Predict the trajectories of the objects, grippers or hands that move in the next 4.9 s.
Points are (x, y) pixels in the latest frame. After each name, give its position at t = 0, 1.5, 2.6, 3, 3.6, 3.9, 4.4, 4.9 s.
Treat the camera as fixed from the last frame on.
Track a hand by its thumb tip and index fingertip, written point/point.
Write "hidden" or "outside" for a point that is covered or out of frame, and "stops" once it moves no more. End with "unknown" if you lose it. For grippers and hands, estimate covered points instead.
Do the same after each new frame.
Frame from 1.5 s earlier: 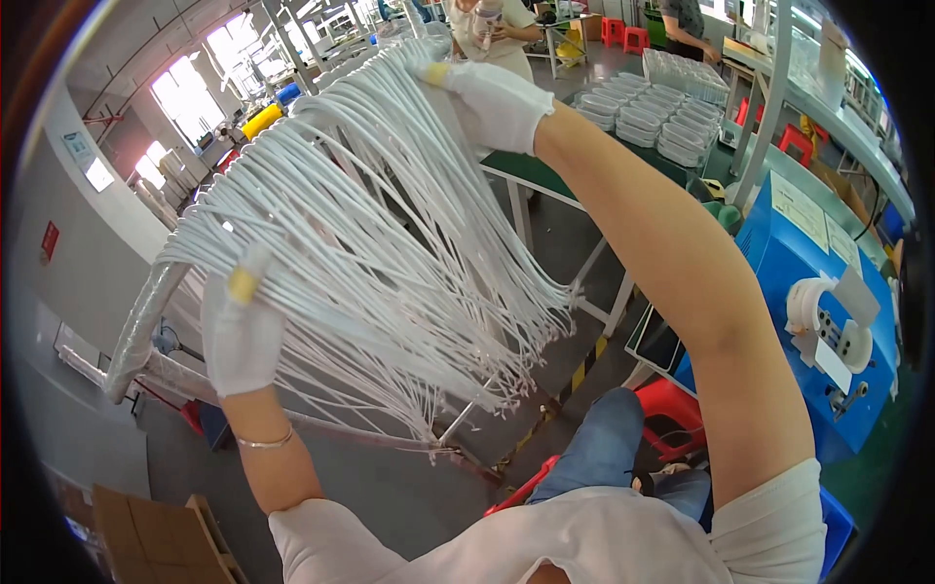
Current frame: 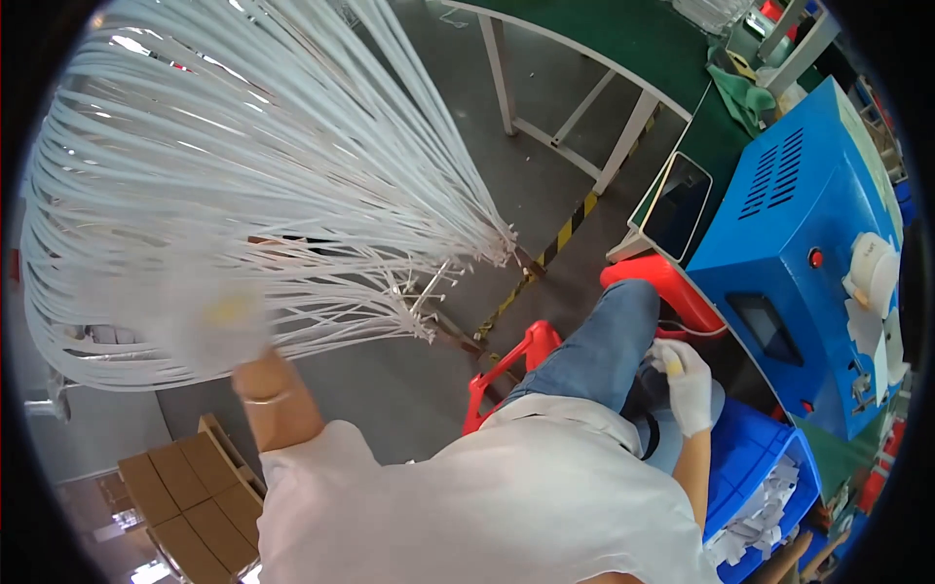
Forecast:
white cable: hidden hidden (341, 402) (298, 341) hidden outside (796, 358) (770, 406)
left hand: (182, 261)/(170, 242) (289, 315)/(265, 286) (396, 422)/(376, 419) unknown
right hand: (665, 352)/(658, 347) (674, 410)/(670, 403) (647, 387)/(642, 376) (648, 394)/(644, 385) (650, 401)/(649, 392) (651, 392)/(650, 381) (867, 356)/(796, 306) (797, 434)/(778, 430)

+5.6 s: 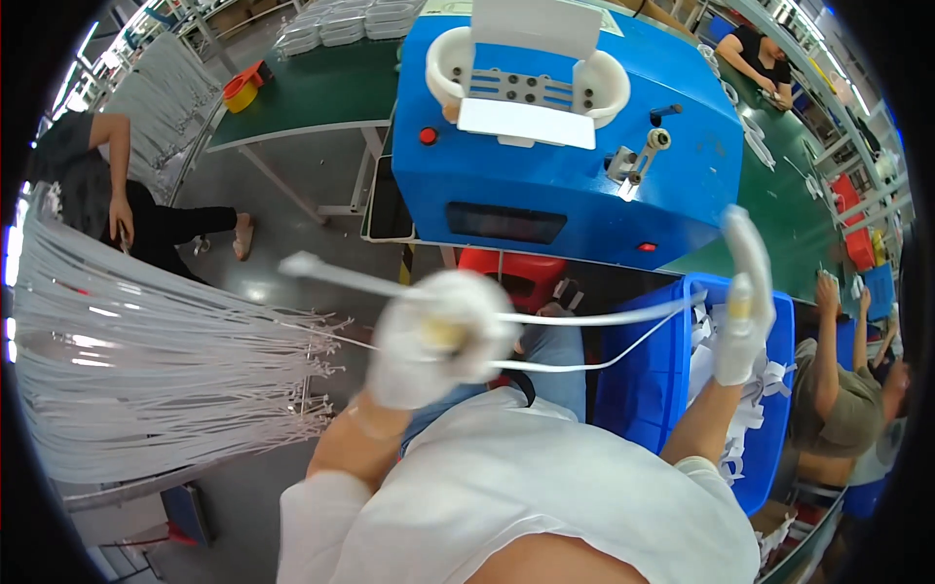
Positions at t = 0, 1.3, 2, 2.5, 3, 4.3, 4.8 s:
white cable: (643, 312) (728, 227) (764, 232) (756, 249) (761, 284) (673, 164) (593, 128)
left hand: (445, 290)/(475, 329) (441, 93)/(434, 99) (378, 416)/(374, 415) (366, 498)/(363, 499) (407, 437)/(392, 455) (533, 389)/(541, 378) (539, 198)/(559, 185)
right hand: (737, 280)/(726, 233) (753, 238)/(749, 251) (754, 140)/(757, 154) (777, 157)/(766, 165) (784, 221)/(780, 235) (725, 215)/(714, 251) (715, 138)/(711, 136)

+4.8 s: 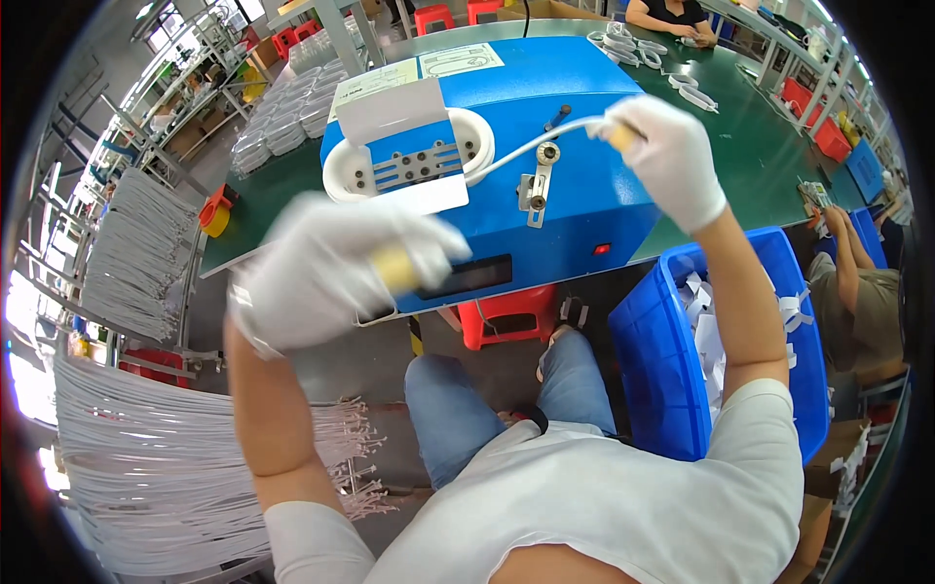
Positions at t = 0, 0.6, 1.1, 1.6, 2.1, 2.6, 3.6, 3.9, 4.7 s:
white cable: (489, 168) (405, 150) (419, 151) (422, 148) (416, 153) (417, 155) (650, 85) (714, 173) (714, 191)
white cardboard cable sleeve: (405, 150) (397, 157) (409, 167) (415, 163) (414, 167) (413, 162) (606, 70) (718, 164) (719, 184)
left hand: (430, 265)/(449, 245) (338, 118)/(356, 105) (367, 137)/(364, 114) (371, 132)/(367, 99) (377, 141)/(374, 124) (317, 185)/(332, 162) (452, 378)/(411, 218) (397, 349)/(393, 297) (575, 337)/(580, 342)
right hand: (604, 120)/(601, 120) (436, 50)/(420, 39) (437, 123)/(424, 103) (394, 118)/(387, 108) (410, 126)/(400, 106) (418, 82)/(407, 96) (635, 65)/(624, 70) (741, 223)/(737, 205) (693, 308)/(691, 293)

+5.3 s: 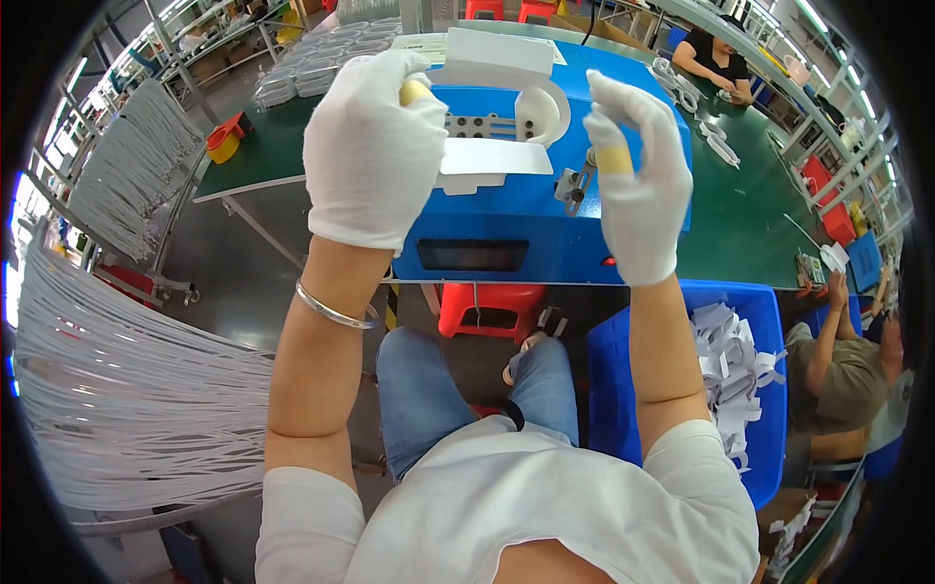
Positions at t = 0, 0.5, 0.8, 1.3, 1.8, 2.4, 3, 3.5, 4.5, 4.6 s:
white cable: hidden hidden hidden hidden (101, 297) (356, 284) (452, 308) (533, 312) (667, 206) (704, 176)
white cardboard cable sleeve: (494, 114) (468, 112) (475, 117) stops
left hand: (416, 91)/(421, 65) (385, 87)/(381, 92) (394, 143)/(402, 156) (373, 181)/(370, 173) (115, 296)/(120, 310) (501, 364)/(505, 366) (147, 292)/(170, 297) (516, 292)/(525, 291) (402, 148)/(395, 148) (405, 149)/(396, 149)
right hand: (592, 124)/(594, 93) (557, 102)/(550, 82) (546, 82)/(532, 72) (567, 78)/(564, 53) (593, 179)/(568, 124) (285, 264)/(277, 237) (657, 290)/(625, 275) (572, 328)/(563, 326) (699, 215)/(698, 224) (734, 188)/(730, 196)

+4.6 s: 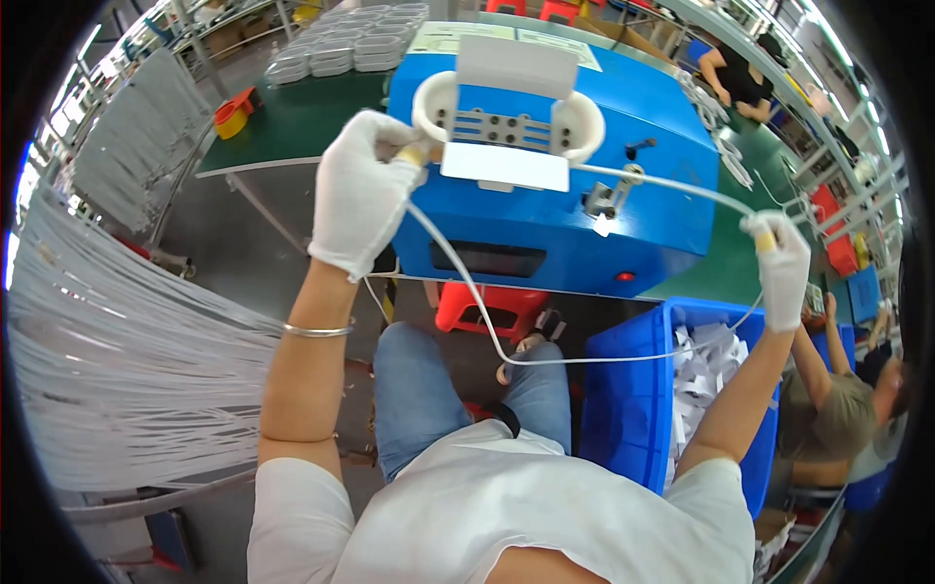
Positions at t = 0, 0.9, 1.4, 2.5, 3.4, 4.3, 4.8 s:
white cable: (738, 209) (735, 210) (682, 196) (604, 156) (505, 116) stops
left hand: (432, 142)/(422, 141) (463, 363)/(477, 346) (495, 392)/(503, 375) (492, 164)/(510, 145) (424, 70)/(440, 64) (476, 83)/(486, 56) (474, 80)/(476, 66)
right hand: (758, 220)/(753, 227) (758, 231)/(753, 243) (711, 230)/(706, 246) (682, 146)/(686, 145) (561, 105)/(550, 91) (536, 73)/(522, 61) (500, 71)/(518, 77)

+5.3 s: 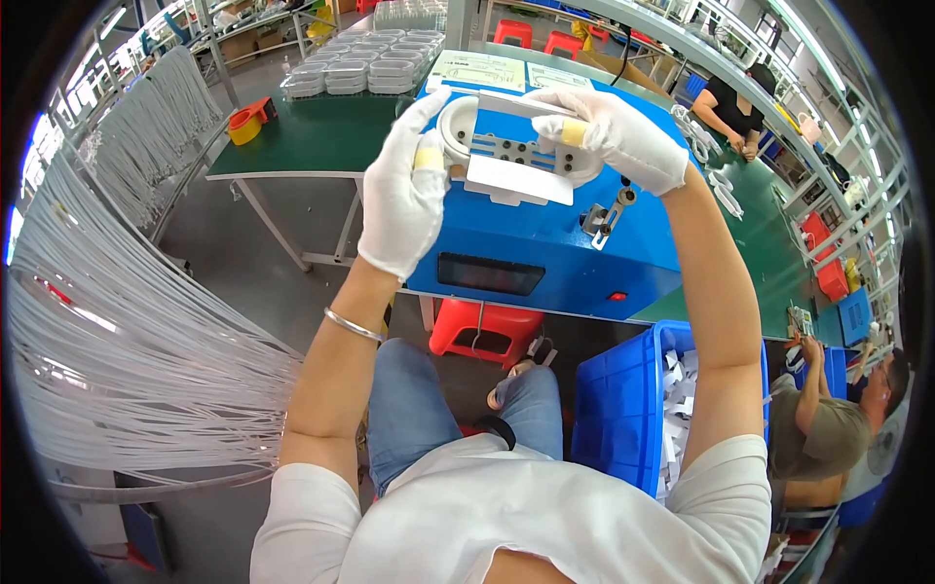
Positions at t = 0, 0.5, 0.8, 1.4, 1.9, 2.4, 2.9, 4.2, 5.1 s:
white cable: (519, 143) (584, 127) (733, 257) (739, 269) stops
white cardboard cable sleeve: (520, 147) (577, 164) (667, 210) (743, 262) stops
white cardboard cable sleeve: hidden hidden hidden hidden (636, 308) (517, 141) stops
left hand: (433, 135)/(440, 100) (564, 248)/(547, 144) (490, 302)/(466, 201) (508, 298)/(520, 266) (580, 252)/(631, 224) (463, 99)/(462, 80) (451, 166)/(455, 182) (71, 351)/(84, 345) (152, 322)/(160, 331)
right hand: (537, 127)/(525, 102) (620, 137)/(595, 110) (746, 202)/(738, 208) (711, 358)/(709, 357) (630, 271)/(620, 273) (597, 141)/(594, 123) (585, 114)/(578, 101) (521, 167)/(502, 132) (670, 329)/(659, 307)

